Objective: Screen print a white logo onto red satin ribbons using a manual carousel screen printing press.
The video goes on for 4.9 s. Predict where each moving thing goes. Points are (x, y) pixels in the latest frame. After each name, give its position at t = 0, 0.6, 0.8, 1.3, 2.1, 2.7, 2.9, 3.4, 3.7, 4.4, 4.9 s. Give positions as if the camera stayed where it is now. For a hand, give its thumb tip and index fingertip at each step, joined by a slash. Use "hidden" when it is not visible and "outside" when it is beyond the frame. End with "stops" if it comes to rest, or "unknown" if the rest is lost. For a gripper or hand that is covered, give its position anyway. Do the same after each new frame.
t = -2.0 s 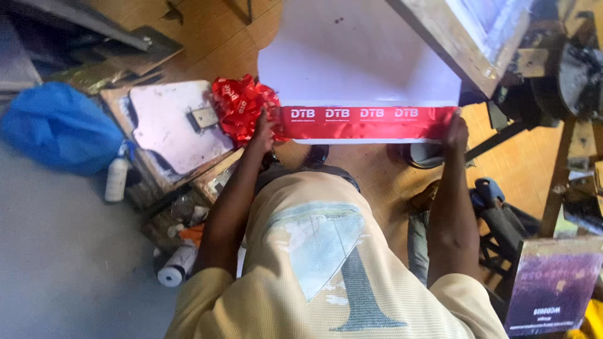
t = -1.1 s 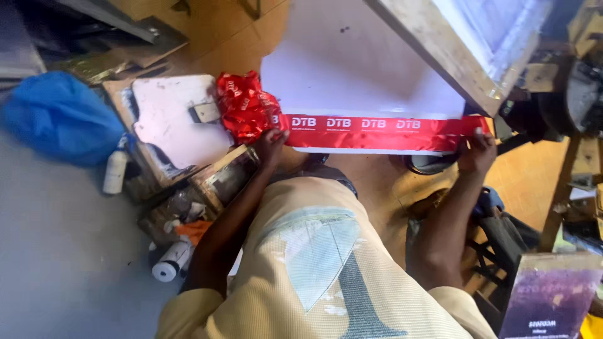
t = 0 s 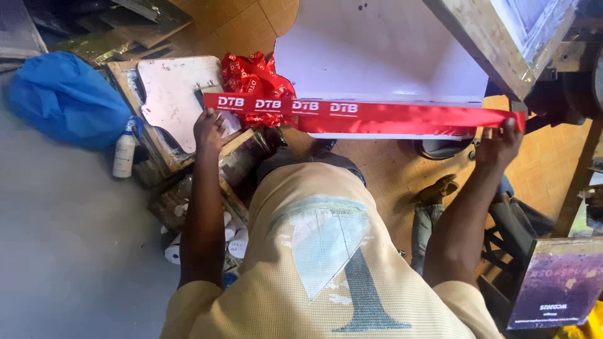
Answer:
red satin ribbon with white logos: (363, 111) (330, 106) (331, 105) (340, 105) (337, 104) (345, 103) (349, 102) (378, 99) stops
wooden-framed printing screen: (509, 33) (509, 33) (509, 33) (509, 33) (509, 33) (509, 33) (509, 33) (509, 33) (509, 33) outside outside
left hand: (215, 109)/(217, 107) (174, 106)/(174, 106) (168, 109)/(166, 107) (164, 114)/(163, 110) (170, 111)/(169, 109) (172, 106)/(174, 105) (170, 110)/(174, 109) (297, 102)/(289, 92) (333, 129)/(330, 105) (317, 122)/(309, 107) (318, 131)/(316, 128)
right hand: (509, 120)/(510, 121) (470, 112)/(476, 114) (473, 110)/(479, 123) (471, 110)/(478, 120) (468, 109)/(476, 120) (467, 107)/(476, 119) (465, 106)/(474, 119) (358, 109)/(371, 103) (367, 121)/(373, 114) (451, 46)/(476, 40) (436, 104)/(456, 100)

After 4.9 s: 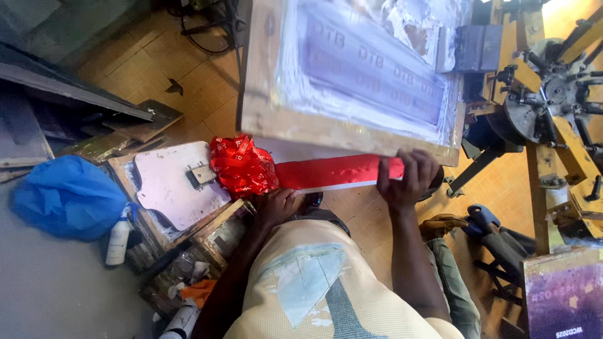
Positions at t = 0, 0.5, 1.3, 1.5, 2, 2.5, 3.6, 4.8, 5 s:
wooden-framed printing screen: (358, 61) (370, 104) (331, 140) (331, 137) (330, 132) (323, 131) (324, 133) (328, 137) (328, 140)
dark squeegee: (473, 49) (473, 49) (400, 121) (393, 123) (364, 159) (361, 149) (355, 168) (383, 157) (345, 164)
left hand: (298, 195)/(296, 193) (220, 176)/(245, 184) (247, 199)/(251, 202) (249, 194)/(254, 198) (252, 184)/(257, 193) stops
right hand: (382, 160)/(396, 155) (327, 239)/(332, 219) (397, 123)/(409, 116) (391, 129)/(398, 124) (369, 172)/(375, 158) (370, 154)/(376, 152) (371, 171)/(372, 173) (391, 160)/(396, 160) (352, 180)/(363, 171)

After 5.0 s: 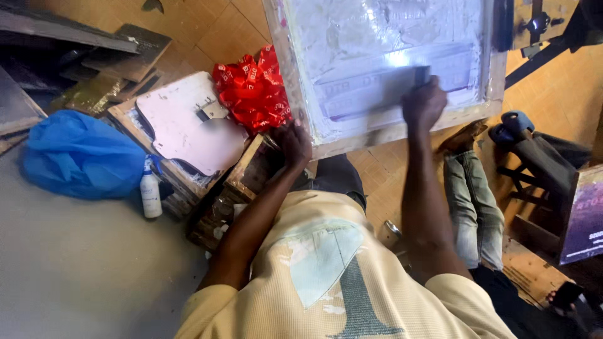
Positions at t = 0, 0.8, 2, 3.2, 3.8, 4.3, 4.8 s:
wooden-framed printing screen: (384, 52) (383, 39) (432, 45) outside stops
dark squeegee: (418, 83) (406, 67) outside outside hidden hidden hidden
left hand: (296, 121)/(303, 129) (300, 122)/(305, 134) (319, 145)/(325, 151) (326, 117)/(328, 122) (329, 121)/(324, 120) (324, 116)/(321, 117) (325, 108)/(326, 107)
right hand: (408, 100)/(423, 89) (408, 73)/(415, 67) (331, 205)/(320, 200) (410, 127)/(405, 127) (523, 64)/(514, 82) (520, 72)/(520, 78) (504, 70)/(508, 54)

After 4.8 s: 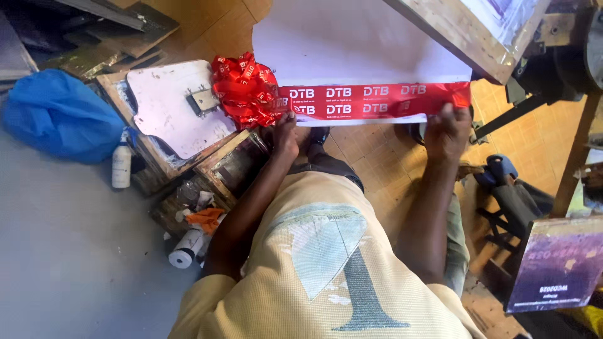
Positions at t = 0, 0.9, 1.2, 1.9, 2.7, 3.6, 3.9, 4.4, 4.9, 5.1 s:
red satin ribbon with white logos: (372, 110) (347, 110) (332, 115) (325, 115) (328, 114) (328, 117) (327, 117) (331, 119) (376, 122) (376, 122)
left hand: (294, 111)/(297, 111) (184, 119)/(188, 119) (169, 126)/(174, 125) (158, 131)/(167, 132) (164, 133)/(170, 133) (168, 131)/(171, 131) (169, 130)/(175, 131) (178, 131)/(173, 134) (328, 157)/(329, 134) (287, 139)/(282, 124)
right hand: (446, 103)/(454, 89) (490, 109)/(493, 110) (459, 111)/(464, 119) (456, 108)/(461, 112) (460, 104)/(466, 106) (460, 107)/(464, 108) (458, 108)/(463, 109) (459, 112)/(473, 123) (347, 145)/(348, 133) (435, 121)/(437, 119)

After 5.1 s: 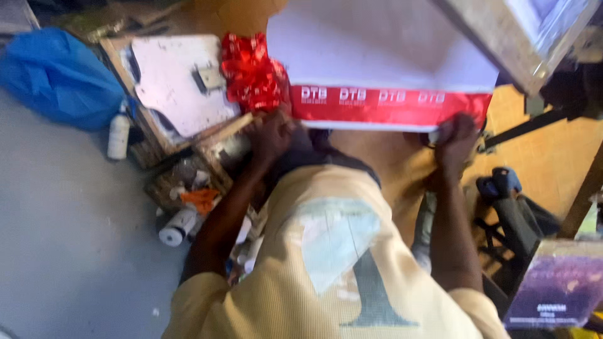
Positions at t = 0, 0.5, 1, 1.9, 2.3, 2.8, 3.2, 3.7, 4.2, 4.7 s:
red satin ribbon with white logos: (388, 97) (388, 97) (391, 99) (404, 104) (374, 115) (342, 103) (331, 99) (328, 95) (335, 96) (329, 95)
left hand: (290, 125)/(287, 108) (271, 85)/(278, 86) (294, 98)/(295, 99) (311, 96)/(313, 103) (215, 92)/(220, 89) (173, 99)/(174, 98) (154, 95)/(151, 97) (153, 89)/(158, 89) (157, 93)/(163, 95) (160, 91)/(163, 91)
right hand: (448, 121)/(450, 120) (495, 94)/(468, 96) (507, 98)/(501, 95) (518, 147)/(536, 118) (541, 135)/(545, 128) (503, 103)/(506, 104) (485, 98)/(490, 104) stops

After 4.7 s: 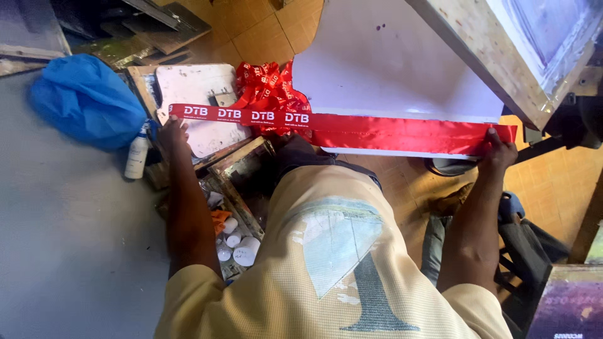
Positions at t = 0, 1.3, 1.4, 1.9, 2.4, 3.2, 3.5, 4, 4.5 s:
red satin ribbon with white logos: (344, 122) (402, 124) (402, 124) (402, 124) (402, 124) hidden hidden hidden hidden
wooden-framed printing screen: (523, 42) (523, 42) (523, 42) (523, 42) outside (460, 61) (421, 72) (382, 85) (385, 79)
dark squeegee: hidden outside outside outside outside outside outside (475, 77) (425, 119)
left hand: (178, 115)/(181, 115) (357, 147)/(338, 119) (361, 149)/(344, 121) (355, 139)/(336, 115) (339, 147)/(334, 140) (283, 148)/(282, 155) (296, 169)/(289, 169) (279, 146)/(277, 148) (286, 129)/(287, 139)
right hand: (491, 126)/(497, 135) (431, 139)/(446, 124) (392, 141)/(405, 127) (462, 122)/(466, 121) (501, 92)/(508, 83) (416, 202)/(419, 194) (553, 118)/(565, 114) (470, 86)/(478, 80) (418, 127)/(431, 118)

